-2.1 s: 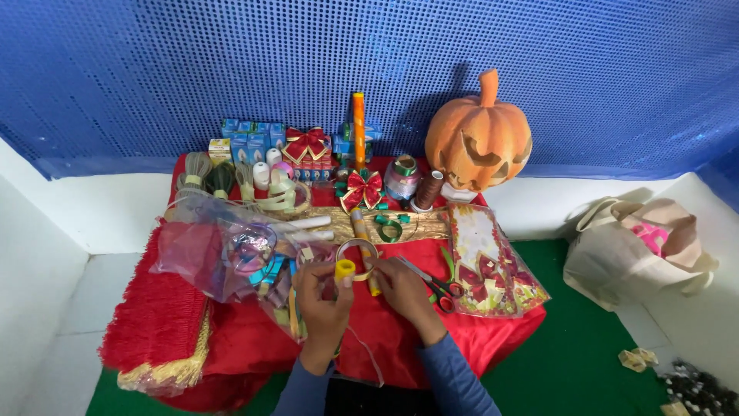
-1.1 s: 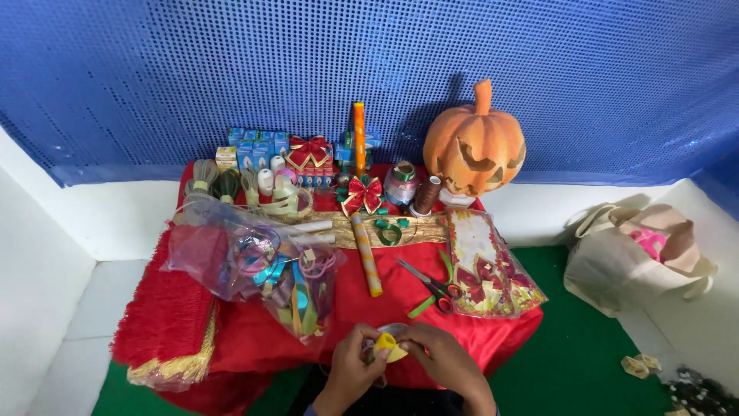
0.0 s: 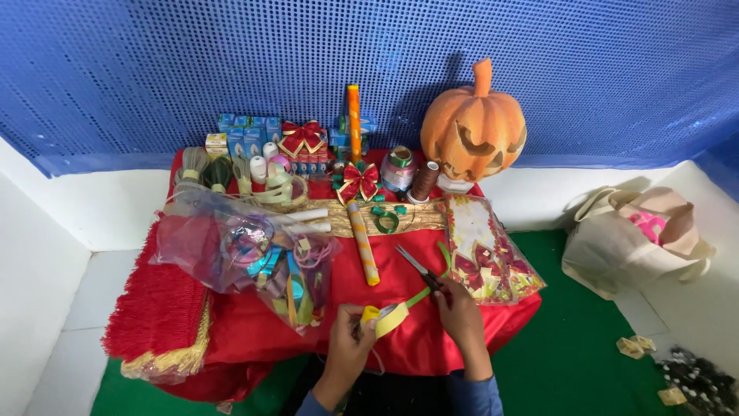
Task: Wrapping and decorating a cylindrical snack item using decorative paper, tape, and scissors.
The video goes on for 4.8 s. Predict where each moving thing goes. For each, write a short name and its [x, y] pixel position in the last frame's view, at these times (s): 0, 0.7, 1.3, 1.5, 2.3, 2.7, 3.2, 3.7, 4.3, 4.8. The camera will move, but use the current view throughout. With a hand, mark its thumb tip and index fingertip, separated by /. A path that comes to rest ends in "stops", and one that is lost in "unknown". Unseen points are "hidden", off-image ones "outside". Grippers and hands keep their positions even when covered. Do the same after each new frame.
green wrapped tube with yellow ends: [366, 319] [373, 323] [377, 326] [377, 326] [377, 325] [378, 326] [380, 324] [381, 324] [385, 322] [388, 322]
left hand: [373, 323]/[367, 314] [379, 328]/[370, 318] [384, 333]/[375, 323] [384, 332]/[376, 322] [384, 331]/[375, 321] [385, 331]/[376, 323] [387, 330]/[376, 322] [389, 333]/[377, 322] [392, 330]/[380, 322] [395, 331]/[381, 321]
right hand: [439, 296]/[440, 282] [440, 300]/[438, 283] [409, 313]/[412, 312] [416, 313]/[417, 312] [418, 312]/[415, 304] [409, 315]/[410, 315] [412, 317]/[410, 320] [417, 319]/[416, 320] [453, 301]/[453, 289] [441, 304]/[445, 289]

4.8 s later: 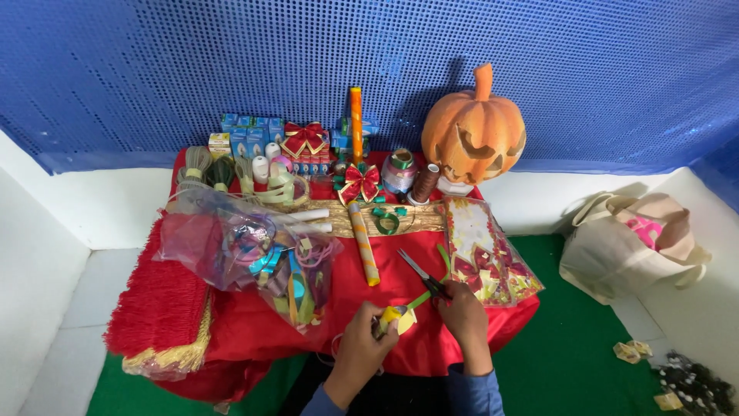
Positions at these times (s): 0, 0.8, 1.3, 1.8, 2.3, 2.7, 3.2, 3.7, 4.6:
green wrapped tube with yellow ends: [388, 318] [376, 297] [376, 298] [378, 301] stops
roll of yellow masking tape: [402, 320] [393, 305] [394, 305] [396, 308] stops
scissors with black and red handles: [430, 281] [443, 299] [437, 335] [427, 334] [421, 332] stops
left hand: [395, 327]/[382, 317] [384, 300]/[374, 297] [382, 301]/[374, 299] [385, 304]/[374, 302] [387, 306]/[377, 302] stops
right hand: [440, 302]/[444, 287] [433, 328]/[444, 302] [442, 380]/[445, 339] [428, 373]/[428, 344] [421, 364]/[418, 340] [415, 360]/[410, 337] [413, 358]/[408, 335] stops

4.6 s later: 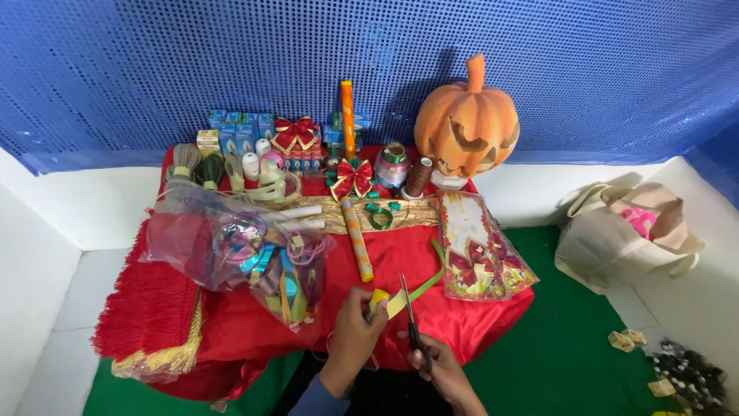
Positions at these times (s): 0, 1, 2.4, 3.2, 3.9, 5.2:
green wrapped tube with yellow ends: [376, 302] [377, 302] [376, 300] [375, 303] [362, 329] [377, 303]
scissors with black and red handles: [412, 324] [411, 323] [414, 289] [400, 286] stops
right hand: [412, 350]/[401, 337] [415, 349]/[402, 340] [441, 289]/[438, 277] [409, 273]/[409, 269] [419, 283]/[417, 279] [405, 324]/[405, 323]

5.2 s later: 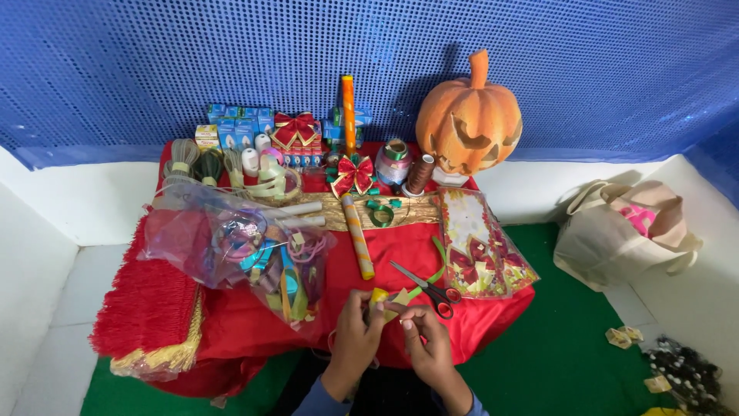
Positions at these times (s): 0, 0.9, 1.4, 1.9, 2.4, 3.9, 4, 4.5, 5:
green wrapped tube with yellow ends: [376, 302] [387, 303] [388, 304] [387, 303] [385, 303] [387, 303] [386, 304] [360, 350] [355, 348]
roll of yellow masking tape: [393, 306] [390, 313] [391, 313] [391, 312] [388, 315] [390, 318] [389, 319] [390, 317] [391, 324]
thin pink ribbon: hidden [332, 343] [333, 343] [332, 342] [332, 342] [333, 342] [333, 342] [370, 358] [370, 355]
left hand: [379, 308]/[374, 300] [395, 313]/[383, 302] [396, 313]/[383, 301] [397, 312]/[382, 300] [393, 311]/[381, 300] [384, 305]/[381, 306] [384, 304]/[381, 306] [360, 295]/[366, 303] [348, 291]/[364, 294]
right hand: [404, 323]/[405, 322] [400, 309]/[399, 305] [399, 308]/[401, 305] [398, 306]/[400, 303] [395, 305]/[395, 297] [395, 311]/[392, 298] [391, 311]/[391, 299] [407, 309]/[406, 289] [405, 327]/[411, 289]

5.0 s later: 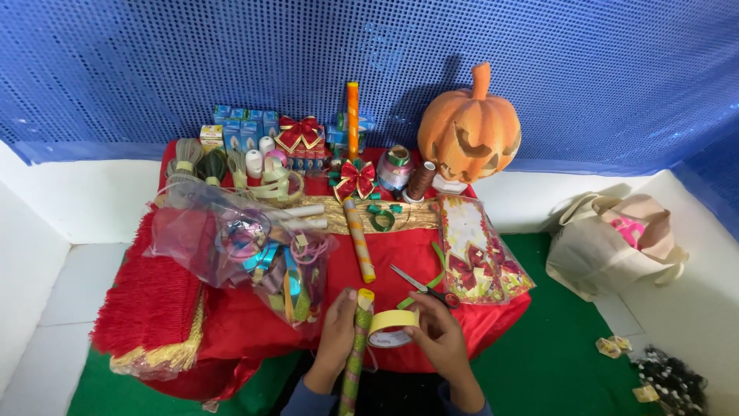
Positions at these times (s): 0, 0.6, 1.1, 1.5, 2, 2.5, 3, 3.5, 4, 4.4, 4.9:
green wrapped tube with yellow ends: [357, 351] [339, 352] [340, 349] [335, 343] [351, 336] [362, 335] [370, 343] [357, 339] [355, 340] [357, 341] [361, 348]
roll of yellow masking tape: [393, 328] [384, 297] stops
thin pink ribbon: [372, 358] [370, 352] [370, 355] [354, 362] [336, 369] [352, 358] [366, 348] [379, 339] [392, 336] [387, 336] [385, 341]
left hand: [351, 294]/[366, 298] [329, 298]/[336, 300] [311, 289]/[323, 301] [312, 296]/[321, 296] [319, 300]/[338, 285] [372, 357]/[371, 337] [375, 368]/[373, 350] [358, 362]/[350, 336] [353, 361]/[344, 334] [357, 370]/[344, 341] [360, 372]/[354, 350]
right hand: [407, 332]/[414, 294] [392, 283]/[417, 251] [384, 336]/[382, 306] [352, 379]/[351, 350] [360, 376]/[362, 349] [366, 372]/[372, 346] [386, 362]/[383, 330] [395, 357]/[387, 353] [418, 358]/[410, 354] [411, 354]/[403, 353] [403, 360]/[396, 361]

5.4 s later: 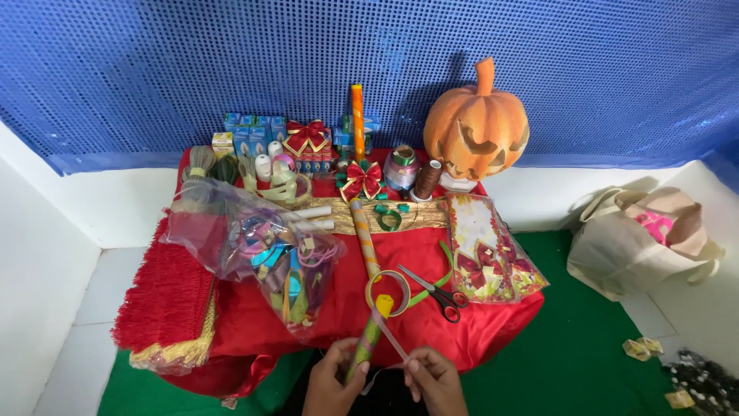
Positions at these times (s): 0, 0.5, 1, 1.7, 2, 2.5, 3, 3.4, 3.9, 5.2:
green wrapped tube with yellow ends: [366, 344] [375, 359] [375, 357] [378, 363] [379, 362] [376, 363] [385, 373] stops
thin pink ribbon: [391, 339] [398, 344] [393, 347] [394, 350] [396, 350] [394, 352] [395, 360] [395, 355] [395, 356] [391, 359]
left hand: [365, 368]/[358, 345] [365, 370]/[377, 356] [362, 366]/[380, 357] [362, 367]/[384, 355] [366, 368]/[374, 331] [371, 366]/[381, 348] [374, 373]/[395, 364] [377, 372]/[388, 353] [372, 363]/[380, 340] [376, 370]/[384, 343]

